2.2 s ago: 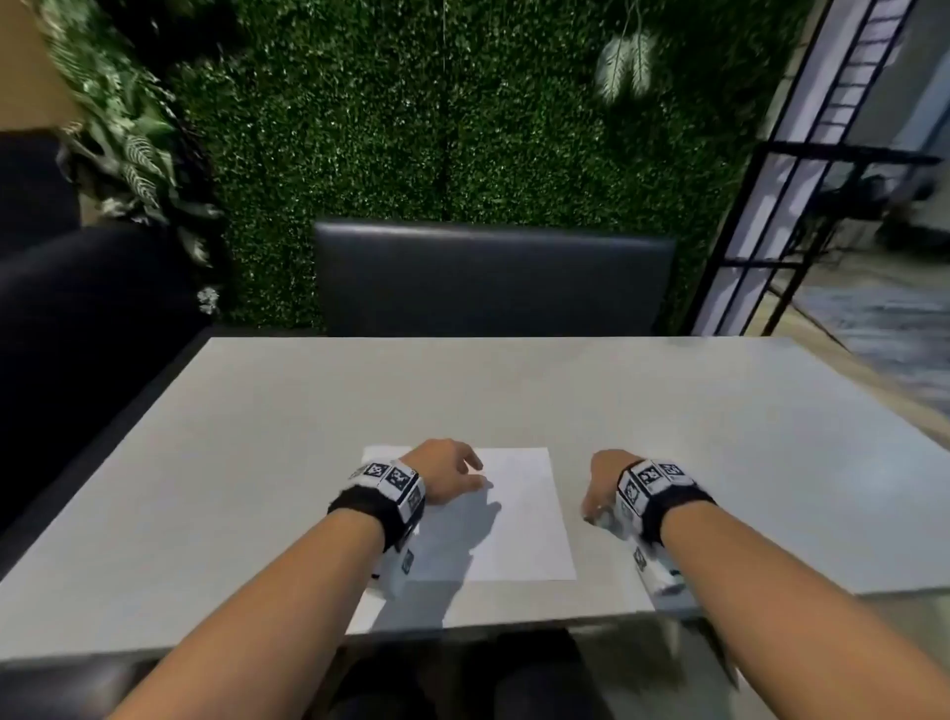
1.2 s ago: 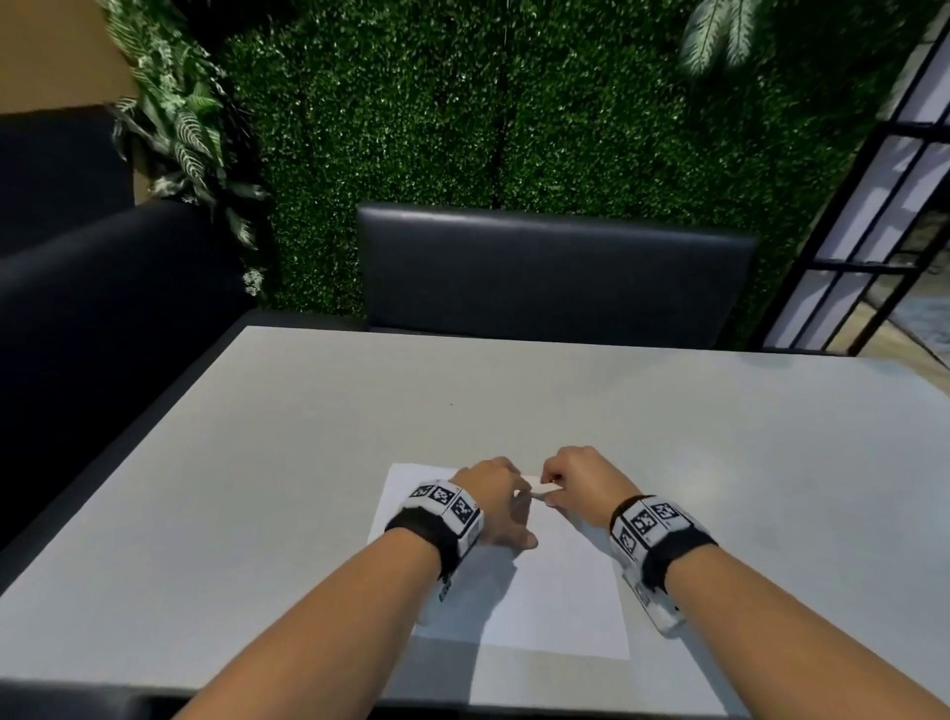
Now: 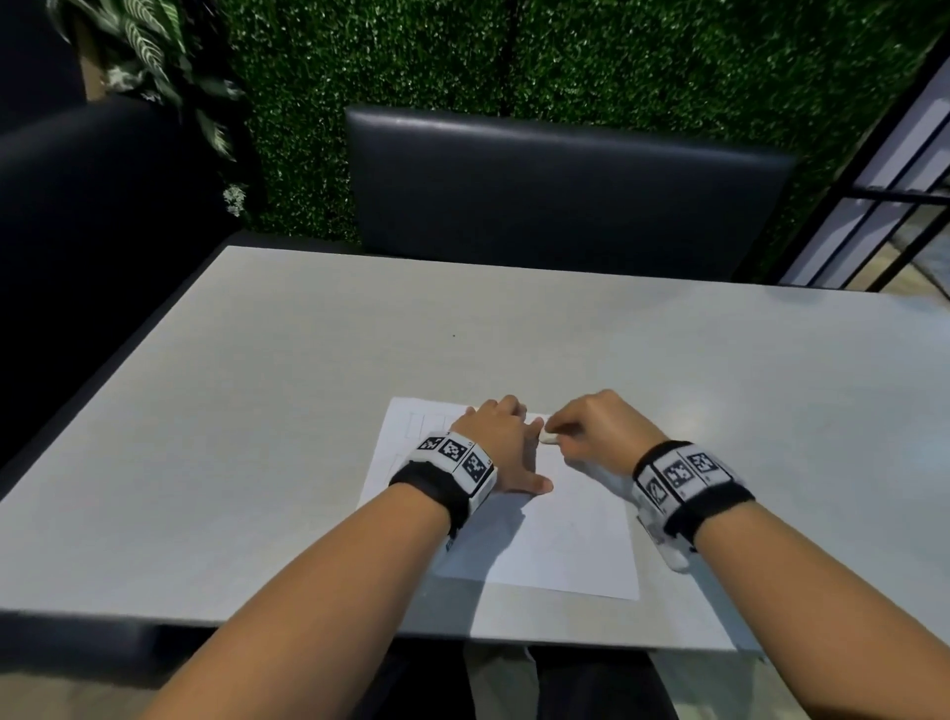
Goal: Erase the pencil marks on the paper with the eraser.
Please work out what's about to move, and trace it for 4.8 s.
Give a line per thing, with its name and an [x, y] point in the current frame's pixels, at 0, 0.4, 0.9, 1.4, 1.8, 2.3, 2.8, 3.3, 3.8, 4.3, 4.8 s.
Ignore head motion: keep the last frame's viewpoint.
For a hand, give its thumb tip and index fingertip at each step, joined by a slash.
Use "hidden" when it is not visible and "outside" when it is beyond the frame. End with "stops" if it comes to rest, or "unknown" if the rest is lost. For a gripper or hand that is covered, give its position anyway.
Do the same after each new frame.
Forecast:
small white eraser: [549, 438] [552, 434] [559, 448] [561, 460] [565, 456] [570, 473] [569, 452] [571, 430] [574, 428] [576, 446] [579, 464]
left hand: [548, 485]/[529, 429] [550, 487]/[530, 433] [553, 491]/[539, 421] [554, 494]/[542, 423] [555, 495]/[542, 424] [559, 487]/[548, 423] [563, 491]/[548, 422] [564, 495]/[554, 422] stops
right hand: [577, 441]/[559, 444] [576, 437]/[553, 433] [577, 447]/[560, 447] [584, 464]/[569, 466] [588, 460]/[577, 464] [590, 477]/[572, 476] [592, 450]/[570, 449] [589, 427]/[570, 425] [595, 429]/[578, 432] [596, 446]/[579, 447] [599, 467]/[582, 465]

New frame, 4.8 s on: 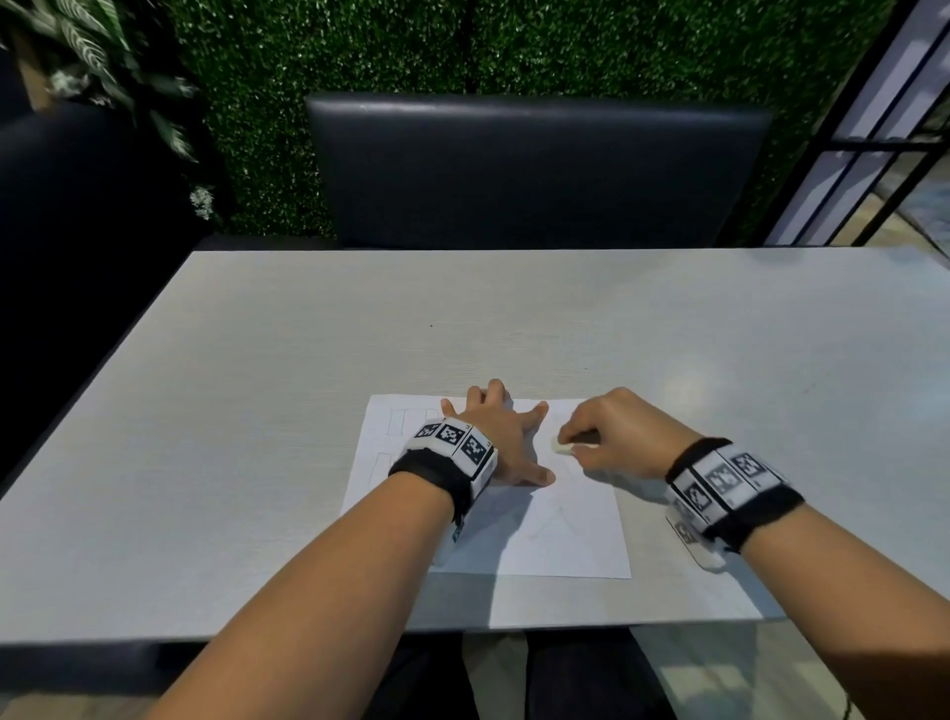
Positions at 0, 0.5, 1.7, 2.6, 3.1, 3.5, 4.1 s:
small white eraser: [563, 447] [569, 447] [574, 450] [570, 477] [578, 487] [580, 492] [578, 465]
left hand: [550, 480]/[542, 403] [551, 479]/[542, 403] [551, 479]/[540, 404] [553, 483]/[543, 425] [550, 499]/[543, 440] stops
right hand: [582, 448]/[565, 447] [588, 446]/[568, 446] [592, 447]/[576, 446] [588, 475]/[570, 471] [593, 484]/[581, 487] [598, 491]/[580, 491] [597, 467]/[584, 471]

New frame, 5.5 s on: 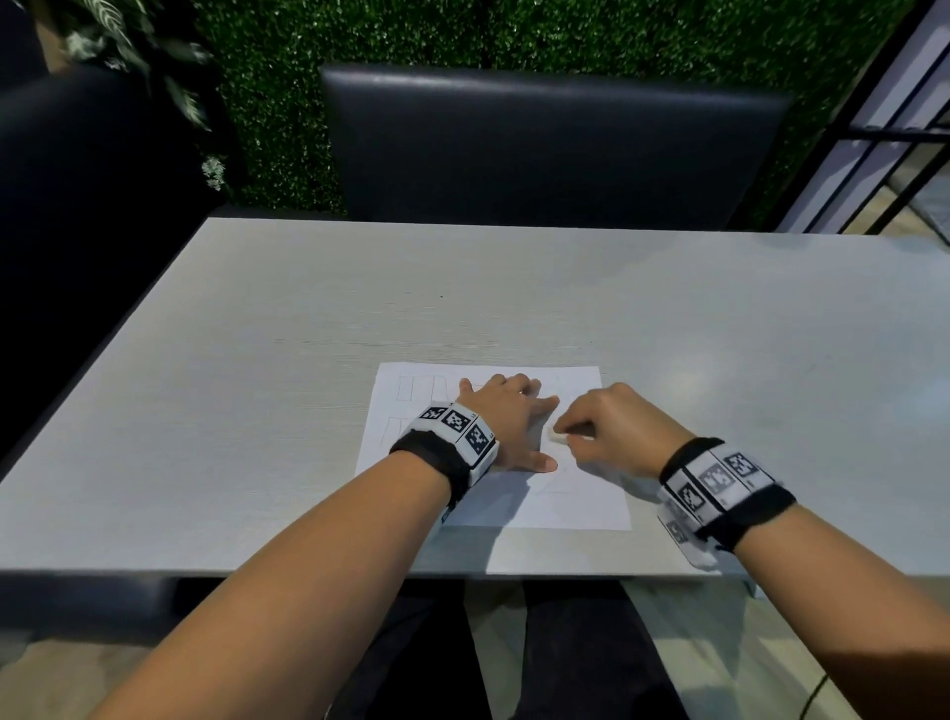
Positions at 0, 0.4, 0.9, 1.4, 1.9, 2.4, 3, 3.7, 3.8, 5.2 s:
small white eraser: [558, 436] [554, 435] [549, 457] [556, 461] [566, 439] [570, 420] [573, 462] [577, 433] [579, 450] [590, 491]
left hand: [554, 468]/[552, 403] [555, 471]/[554, 403] [557, 476]/[540, 394] [558, 477]/[540, 390] [559, 477]/[541, 390] [558, 475]/[542, 387] [549, 493]/[545, 420] [547, 483]/[547, 403] [549, 483]/[548, 401] [550, 485]/[560, 413]
right hand: [574, 436]/[558, 435] [574, 435]/[561, 438] [563, 459]/[552, 461] [568, 462]/[553, 458] [581, 436]/[578, 447] [582, 419]/[587, 429] [582, 461]/[587, 467] [602, 434]/[589, 440] [599, 451]/[590, 461] [617, 496]/[616, 502]

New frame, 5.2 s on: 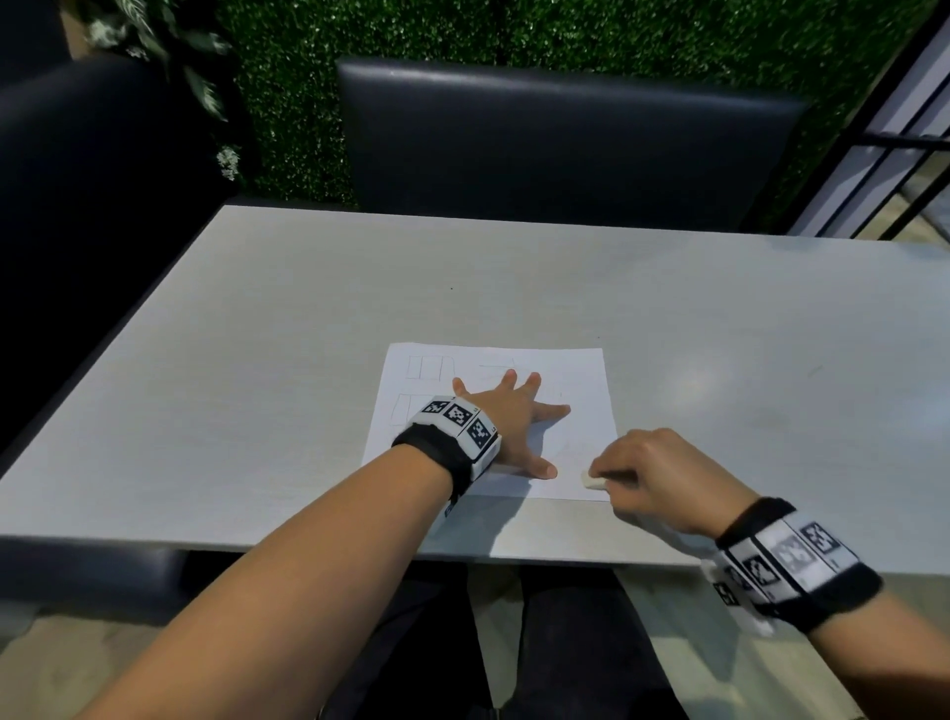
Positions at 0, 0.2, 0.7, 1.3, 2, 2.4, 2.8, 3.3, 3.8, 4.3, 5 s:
small white eraser: [594, 481] [592, 456] [576, 464] [578, 479] [569, 475] [566, 460] [567, 444] [561, 437] [560, 448] [555, 473] [545, 444]
left hand: [554, 474]/[565, 405] [553, 476]/[564, 406] [554, 475]/[566, 406] [555, 475]/[565, 406] [553, 476]/[565, 405] [553, 476]/[564, 405] [532, 482]/[544, 405] stops
right hand: [620, 486]/[619, 492] [615, 458]/[613, 471] [598, 467]/[595, 473] [595, 476]/[587, 482] [591, 480]/[581, 486] [589, 467]/[590, 473] [582, 437]/[565, 443] [575, 435]/[558, 437] [575, 448]/[559, 452] [575, 479]/[567, 481] [562, 444]/[549, 450]

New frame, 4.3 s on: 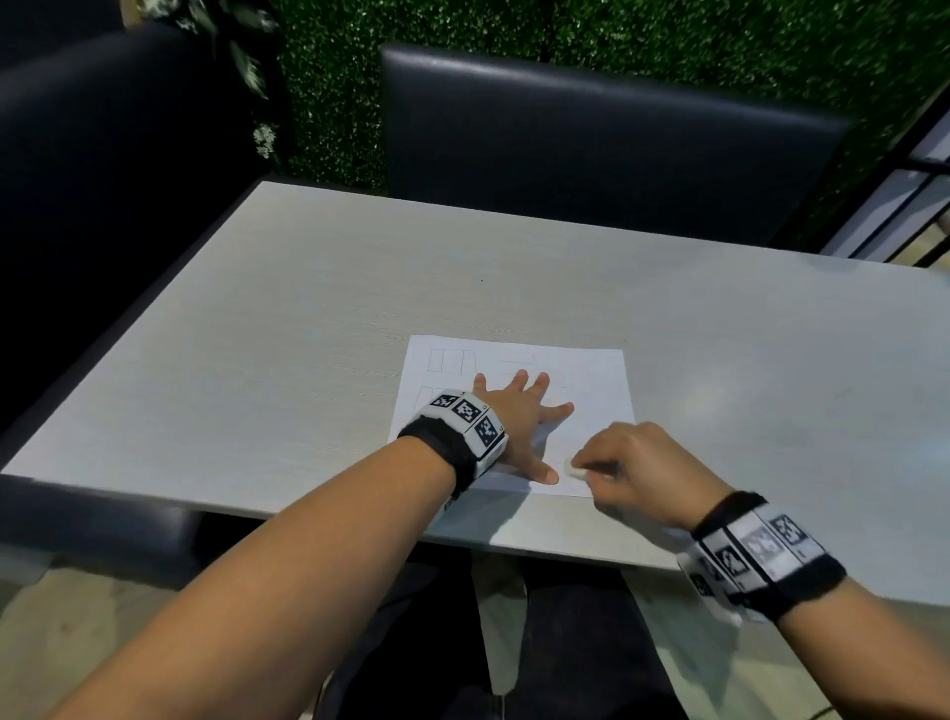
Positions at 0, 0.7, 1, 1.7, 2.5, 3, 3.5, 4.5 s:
small white eraser: [577, 471] [569, 441] [568, 460] [573, 483] [584, 479] [595, 495] [547, 373] [517, 387]
left hand: [553, 480]/[569, 402] [553, 481]/[569, 401] [551, 487]/[568, 399] [551, 488]/[568, 400] [549, 488]/[567, 402] [514, 437]/[500, 378] [516, 428]/[494, 361] [515, 435]/[495, 362]
right hand: [597, 478]/[588, 479] [586, 443]/[572, 447] [582, 458]/[572, 464] [589, 489]/[576, 488] [606, 483]/[597, 488] [607, 501]/[593, 500] [547, 381]/[543, 368] [533, 388]/[522, 391]

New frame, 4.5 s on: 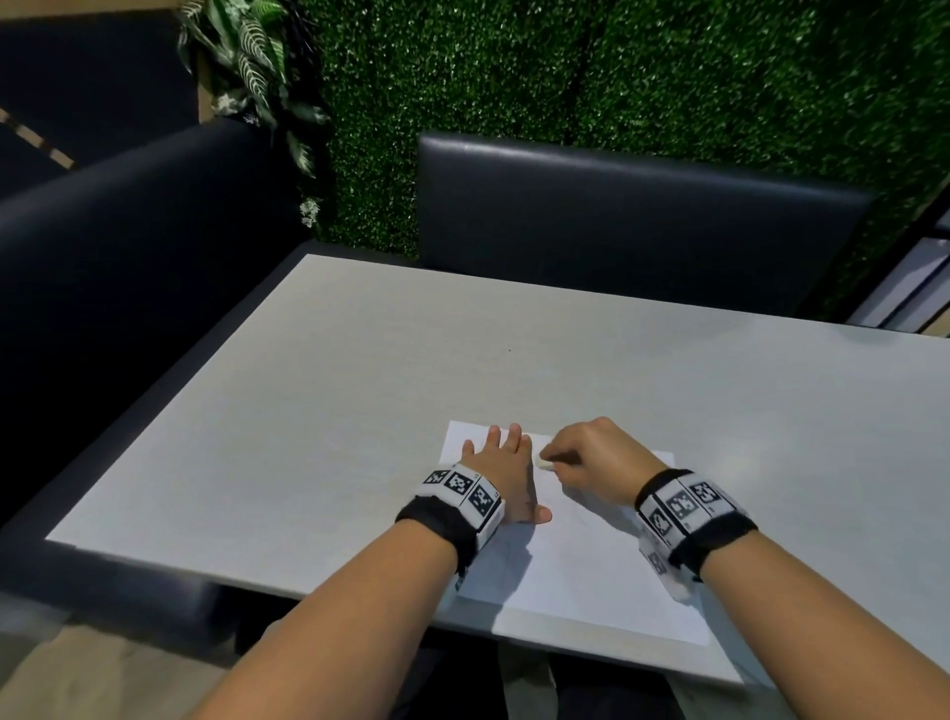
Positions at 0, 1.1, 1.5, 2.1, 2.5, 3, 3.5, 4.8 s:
small white eraser: [546, 463] [553, 479] [557, 485] [555, 449] [562, 451] [561, 451] [568, 476] [574, 477]
right hand: [563, 465]/[551, 467] [564, 477]/[551, 470] [575, 487]/[556, 480] [564, 447]/[560, 452] [567, 450]/[558, 448] [562, 449]/[557, 447] [577, 476]/[570, 475] [583, 474]/[574, 472]

